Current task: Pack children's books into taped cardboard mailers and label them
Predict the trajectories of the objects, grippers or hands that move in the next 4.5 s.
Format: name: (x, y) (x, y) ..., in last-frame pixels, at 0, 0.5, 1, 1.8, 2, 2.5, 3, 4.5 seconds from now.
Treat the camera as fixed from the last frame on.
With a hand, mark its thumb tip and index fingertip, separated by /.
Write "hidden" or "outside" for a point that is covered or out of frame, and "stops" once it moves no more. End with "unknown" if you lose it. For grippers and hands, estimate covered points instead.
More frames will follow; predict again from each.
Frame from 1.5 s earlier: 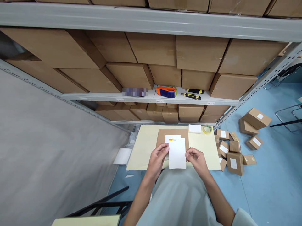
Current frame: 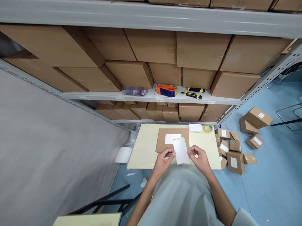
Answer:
white shipping label with yellow mark: (181, 151) (180, 156) (177, 144) (173, 138) stops
left hand: (177, 153)/(175, 154) (177, 156)/(175, 158) (175, 151)/(176, 148) (174, 142)/(175, 144) (174, 142)/(175, 144) (174, 142)/(176, 145) (174, 143)/(175, 145) (167, 144)/(171, 151)
right hand: (188, 152)/(188, 154) (186, 155)/(185, 156) (181, 141)/(181, 141) (176, 132)/(175, 134) (176, 132)/(175, 134) (176, 132)/(176, 134) (177, 132)/(175, 133) (167, 147)/(163, 141)

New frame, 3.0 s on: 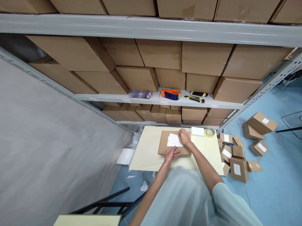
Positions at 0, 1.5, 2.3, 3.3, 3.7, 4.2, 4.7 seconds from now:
taped brown cardboard mailer box: (175, 143) (175, 144) (175, 144) (178, 147) stops
white shipping label with yellow mark: (175, 141) (176, 140) (175, 141) (179, 147) stops
left hand: (176, 145)/(177, 148) (169, 146)/(173, 154) (170, 146)/(174, 155) (183, 162)/(182, 150) (180, 156)/(180, 145) (177, 146)/(179, 138) (177, 155)/(179, 156)
right hand: (179, 134)/(178, 135) (169, 149)/(166, 143) (177, 139)/(178, 132) (184, 153)/(183, 145) (183, 146)/(183, 138) (183, 157)/(183, 149) (179, 145)/(179, 138)

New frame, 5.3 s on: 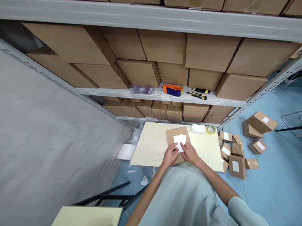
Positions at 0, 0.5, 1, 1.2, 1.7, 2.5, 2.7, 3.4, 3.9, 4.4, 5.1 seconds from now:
taped brown cardboard mailer box: (179, 144) (179, 145) (179, 144) (179, 144) (179, 143) (179, 143) (180, 144) (179, 143) (178, 144) (176, 137) (176, 138)
left hand: (177, 151)/(179, 151) (177, 152)/(180, 152) (177, 151)/(179, 152) (176, 152)/(180, 152) (177, 151)/(179, 151) (180, 149)/(180, 151) (179, 150)/(180, 151) (174, 153)/(170, 149) (167, 139)/(167, 136) (169, 134)/(168, 134) (160, 144)/(165, 142)
right hand: (181, 152)/(181, 143) (179, 144)/(179, 136) (183, 147)/(179, 139) (180, 142)/(177, 134) (182, 145)/(178, 136) (185, 144)/(184, 136) (188, 154)/(184, 147) (189, 150)/(194, 141) (186, 137)/(189, 132) (184, 134)/(187, 128) (192, 144)/(191, 138)

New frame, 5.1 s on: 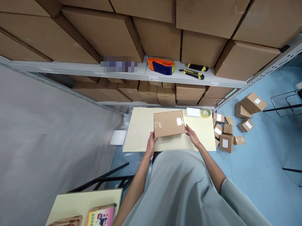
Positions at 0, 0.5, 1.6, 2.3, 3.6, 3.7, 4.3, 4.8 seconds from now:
taped brown cardboard mailer box: (169, 124) (171, 125) (166, 129) (165, 132) stops
white shipping label with yellow mark: hidden (171, 132) (165, 124) hidden hidden hidden hidden hidden
left hand: (151, 131)/(157, 129) (157, 133)/(157, 128) (158, 148)/(157, 137) (151, 133)/(152, 130) (155, 132)/(151, 130) stops
right hand: (187, 129)/(185, 124) (184, 128)/(183, 129) (176, 140)/(177, 138) (176, 130)/(177, 129) (175, 133)/(178, 127) stops

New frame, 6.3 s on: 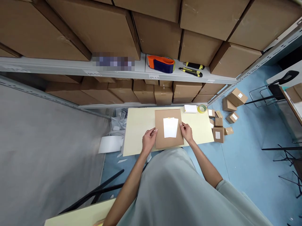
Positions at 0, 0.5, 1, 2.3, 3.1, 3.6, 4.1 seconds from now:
taped brown cardboard mailer box: (169, 128) (168, 127) (168, 127) (169, 126) (167, 124) (167, 132) (170, 134)
left hand: (156, 129)/(156, 128) (160, 130)/(156, 126) (166, 135)/(160, 128) (166, 136)/(159, 129) (167, 138)/(164, 134) (151, 139)/(150, 139) (146, 126)/(148, 129)
right hand: (181, 124)/(180, 122) (177, 126)/(180, 122) (172, 133)/(179, 125) (172, 133)/(178, 125) (174, 132)/(179, 121) (176, 142)/(167, 137) (180, 146)/(177, 139)

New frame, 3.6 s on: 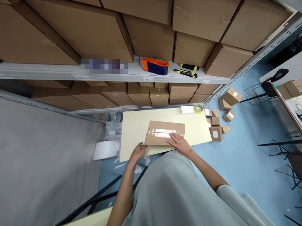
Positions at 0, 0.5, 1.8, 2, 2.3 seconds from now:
taped brown cardboard mailer box: (165, 134) (168, 136) (220, 119) (219, 121) (219, 121)
left hand: (149, 143)/(148, 143) (143, 130)/(145, 133) (226, 128)/(226, 126) (222, 132)/(221, 133) (209, 133)/(207, 135)
right hand: (174, 144)/(165, 139) (179, 148)/(174, 141) (236, 131)/(233, 129) (229, 131)/(226, 132) (218, 127)/(214, 127)

